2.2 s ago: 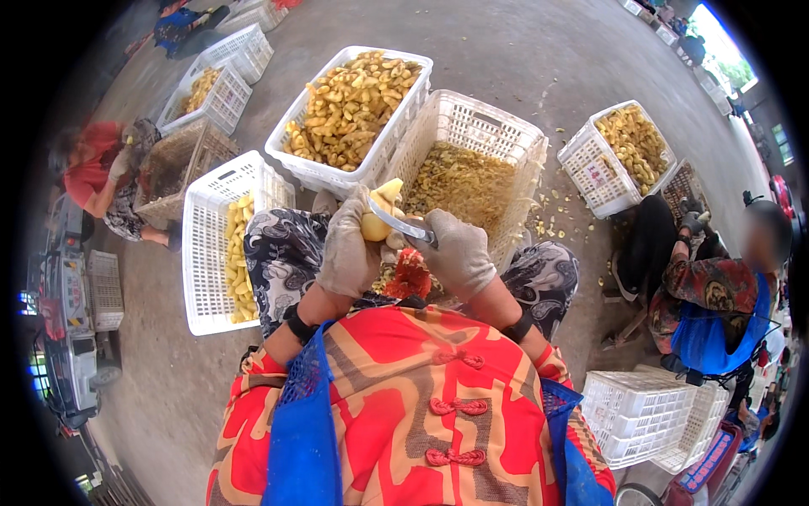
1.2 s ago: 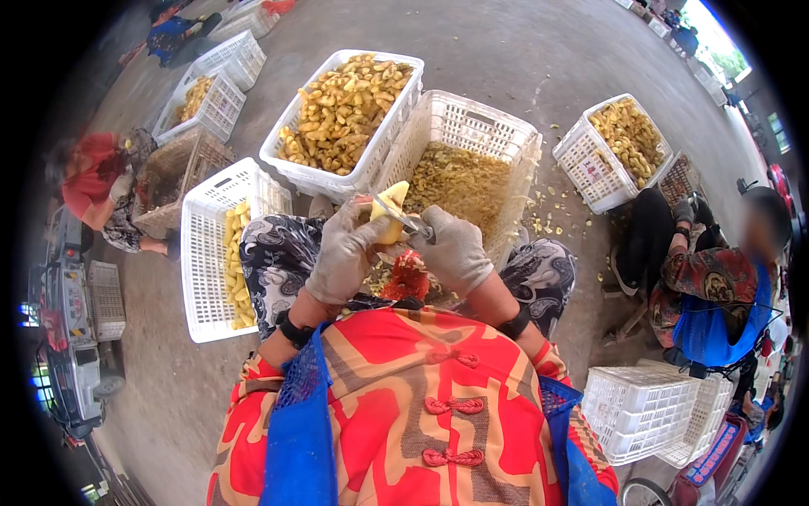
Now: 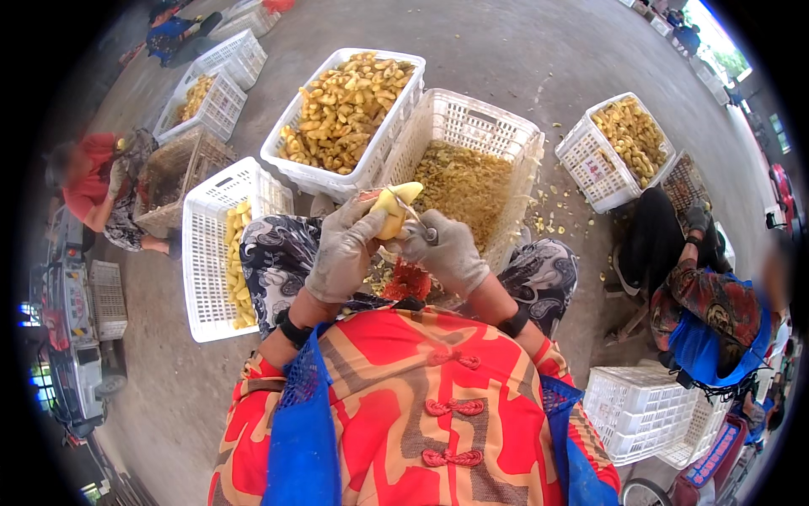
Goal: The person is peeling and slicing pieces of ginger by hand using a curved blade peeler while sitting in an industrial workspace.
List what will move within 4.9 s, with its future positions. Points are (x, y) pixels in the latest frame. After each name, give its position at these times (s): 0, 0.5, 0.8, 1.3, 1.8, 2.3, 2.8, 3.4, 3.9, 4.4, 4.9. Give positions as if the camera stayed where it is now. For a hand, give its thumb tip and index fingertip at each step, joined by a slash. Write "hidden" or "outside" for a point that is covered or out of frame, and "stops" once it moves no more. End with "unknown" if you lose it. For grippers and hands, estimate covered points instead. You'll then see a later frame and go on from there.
curved-blade metal peeler with ring end: (426, 233) (428, 240) (416, 249) (420, 254) (429, 239) (429, 232) (437, 227) (436, 235) (435, 242) (443, 227) (441, 230)
knobby pale yellow ginger piece: (393, 209) (390, 211) (393, 214) (387, 205) (396, 213) (400, 224) (402, 223) (394, 212) (394, 211) (397, 219) (402, 217)
left hand: (376, 211)/(391, 192) (371, 210)/(392, 193) (372, 216)/(392, 196) (362, 198)/(390, 188) (375, 212)/(399, 192) (384, 219)/(404, 210) (386, 216)/(402, 205) (375, 213)/(391, 193) (377, 216)/(389, 194) (377, 215)/(396, 205) (385, 224)/(403, 200)
right hand: (403, 240)/(415, 233) (401, 246)/(399, 241) (388, 259)/(380, 251) (412, 251)/(417, 239) (423, 237)/(429, 227) (425, 230)/(432, 227) (431, 221)/(438, 218) (424, 235)/(433, 227) (418, 245)/(430, 239) (441, 223)/(444, 213) (430, 230)/(436, 220)

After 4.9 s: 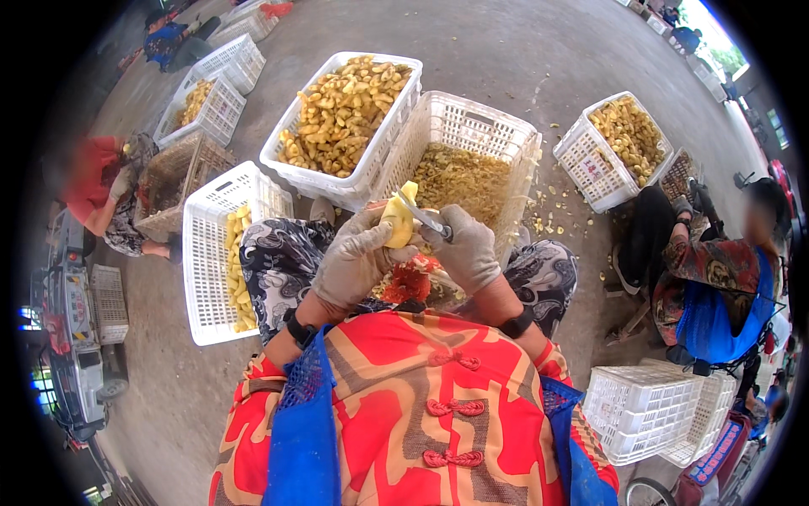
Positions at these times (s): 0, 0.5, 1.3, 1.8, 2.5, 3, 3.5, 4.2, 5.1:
curved-blade metal peeler with ring end: (440, 230) (430, 241) (433, 237) (436, 238) (432, 253) (429, 252) (427, 255) (415, 261) (427, 249)
knobby pale yellow ginger piece: (399, 216) (401, 212) (404, 217) (397, 220) (400, 231) (402, 236) (395, 231) (392, 232) (395, 221)
left hand: (382, 223)/(401, 200) (394, 228)/(397, 197) (399, 229)/(404, 211) (391, 234)/(403, 203) (397, 257)/(408, 212) (397, 261)/(404, 225) (388, 253)/(407, 202) (384, 257)/(402, 210) (383, 241)/(402, 200)
right hand: (428, 230)/(435, 220) (425, 243)/(428, 230) (431, 232)/(433, 223) (412, 244)/(416, 237) (413, 257)/(426, 244) (409, 253)/(419, 242) (403, 268)/(397, 254) (391, 277)/(382, 269) (410, 250)/(419, 238)

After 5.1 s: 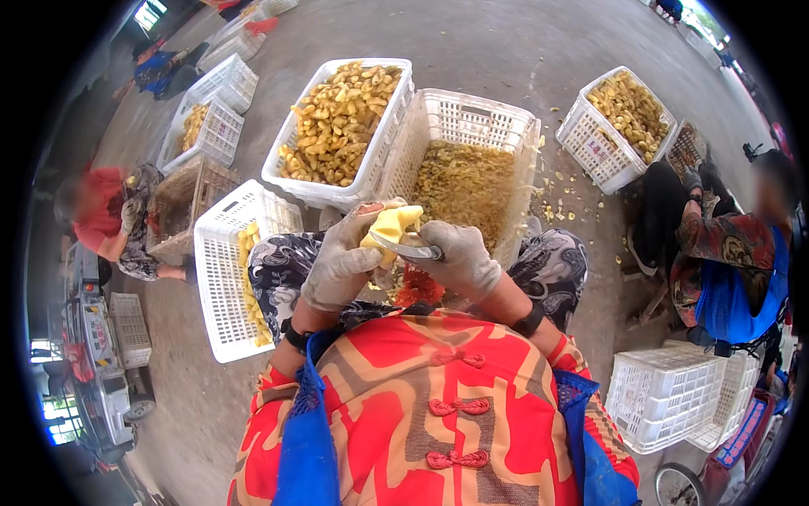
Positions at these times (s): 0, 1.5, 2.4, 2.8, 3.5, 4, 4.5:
curved-blade metal peeler with ring end: (430, 252) (463, 208) (517, 188) (480, 200) (466, 216) (477, 210) (431, 243)
knobby pale yellow ginger piece: (391, 229) (394, 226) (397, 247) (400, 237) (407, 257) (393, 241) (394, 238)
left hand: (377, 252)/(397, 207) (380, 227)/(413, 216) (380, 238)/(399, 232) (397, 251)/(397, 225) (393, 257)/(411, 238) (377, 244)/(403, 216) (382, 237)/(397, 212)
right hand: (413, 255)/(421, 241) (436, 201)/(434, 207) (494, 180)/(489, 178) (454, 193)/(452, 194) (436, 221)/(432, 220) (453, 212)/(457, 209) (430, 244)/(432, 230)

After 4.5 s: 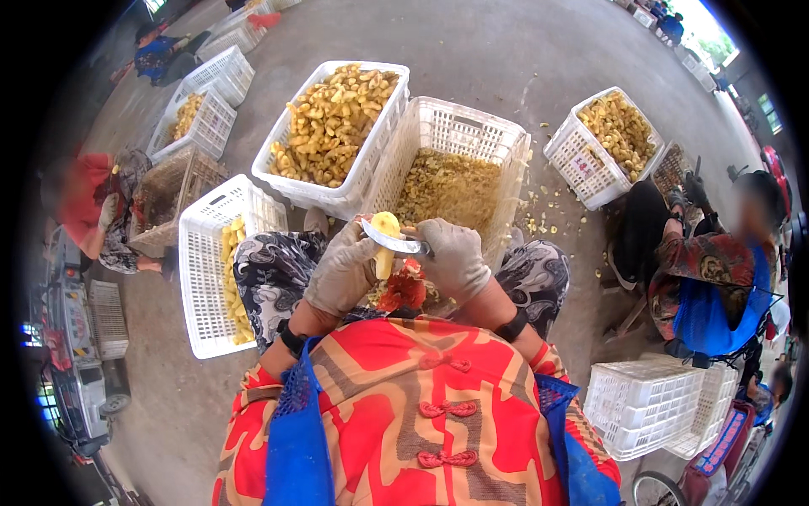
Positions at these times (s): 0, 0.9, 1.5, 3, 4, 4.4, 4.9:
curved-blade metal peeler with ring end: (418, 247) (417, 253) (421, 246) (447, 229) (444, 225) (438, 220) (495, 202)
knobby pale yellow ginger piece: (384, 239) (384, 245) (384, 242) (383, 242) (379, 249) (381, 263) (378, 248)
left hand: (374, 238)/(388, 214) (375, 245)/(384, 220) (375, 244)/(385, 218) (376, 262)/(381, 214) (376, 250)/(392, 239) (383, 287)/(377, 257) (377, 271)/(376, 240)
right hand: (417, 248)/(420, 234) (409, 256)/(411, 243) (406, 247)/(415, 239) (427, 228)/(439, 225) (422, 219)/(420, 217) (415, 230)/(413, 226) (471, 193)/(468, 194)

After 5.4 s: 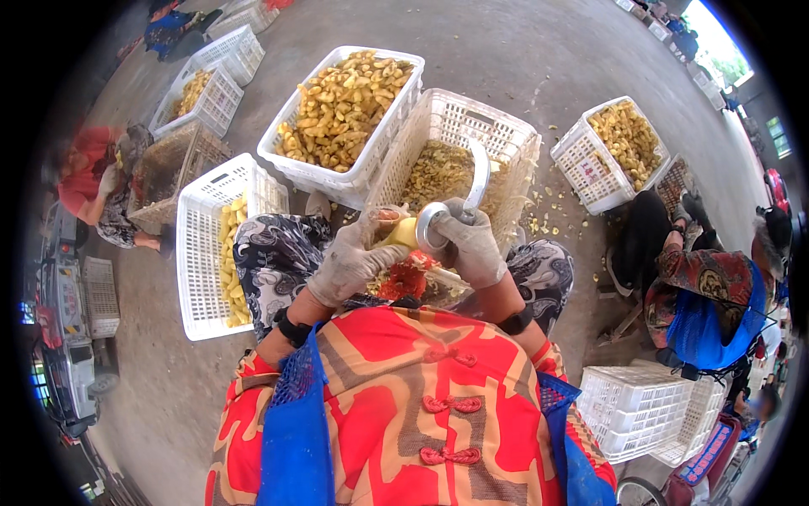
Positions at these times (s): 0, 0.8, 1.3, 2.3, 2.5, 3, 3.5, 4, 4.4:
curved-blade metal peeler with ring end: (460, 215) (494, 206) (483, 217) (485, 203) (479, 203) (466, 192) (463, 199) (461, 194) (445, 199)
knobby pale yellow ginger piece: (401, 235) (396, 248) (395, 238) (217, 227) hidden hidden hidden hidden hidden
elongated tan ginger piece: hidden hidden hidden hidden hidden hidden hidden (349, 109) (387, 203)
left hand: (405, 256)/(403, 219) (400, 266)/(399, 238) (397, 249)/(393, 221) (228, 240)/(219, 222) (219, 242)/(203, 224) (289, 128)/(289, 121) (311, 153)/(312, 145) (342, 91)/(360, 94) (395, 166)/(416, 176)
right hand: (437, 213)/(431, 216) (470, 197)/(470, 198) (455, 206)/(455, 213) (471, 193)/(474, 199) (462, 197)/(466, 203) (450, 189)/(453, 196) (445, 198)/(446, 202) (444, 190)/(442, 191) (413, 195)/(414, 190)

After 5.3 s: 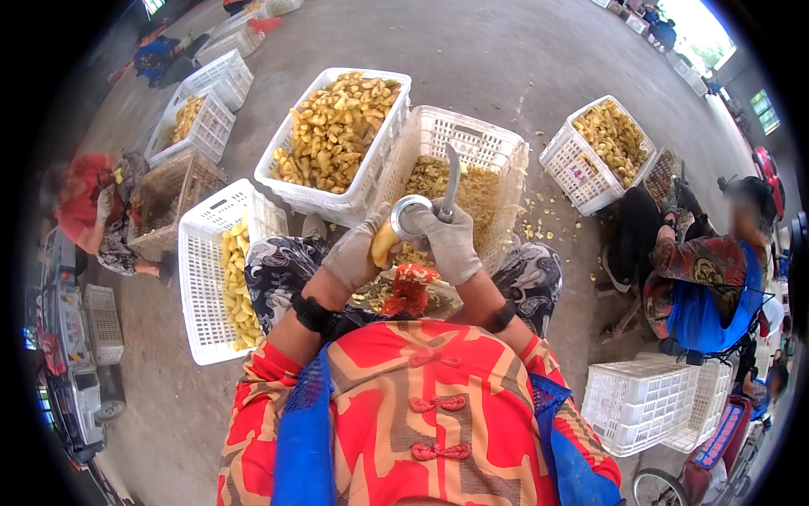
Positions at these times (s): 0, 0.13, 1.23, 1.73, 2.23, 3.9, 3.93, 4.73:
curved-blade metal peeler with ring end: (439, 214) (444, 210) (440, 221) (453, 216) (431, 227) (438, 236) (445, 224) (462, 224)
elongated tan ginger piece: (383, 243) (383, 238) (382, 231) (389, 236) (379, 247) (389, 246) (389, 251) (400, 249)
left hand: (401, 238)/(406, 225) (392, 234)/(406, 220) (397, 245)/(394, 210) (377, 207)/(393, 224) (375, 220)/(391, 228) (381, 225)/(397, 230) (381, 224)/(400, 230) (393, 236)/(410, 250)
right hand: (415, 209)/(418, 209) (420, 208)/(423, 209) (431, 215)/(432, 211) (427, 210)/(428, 209) (426, 219)/(432, 218) (430, 225)/(433, 224) (429, 225)/(433, 224) (436, 224)/(442, 220)

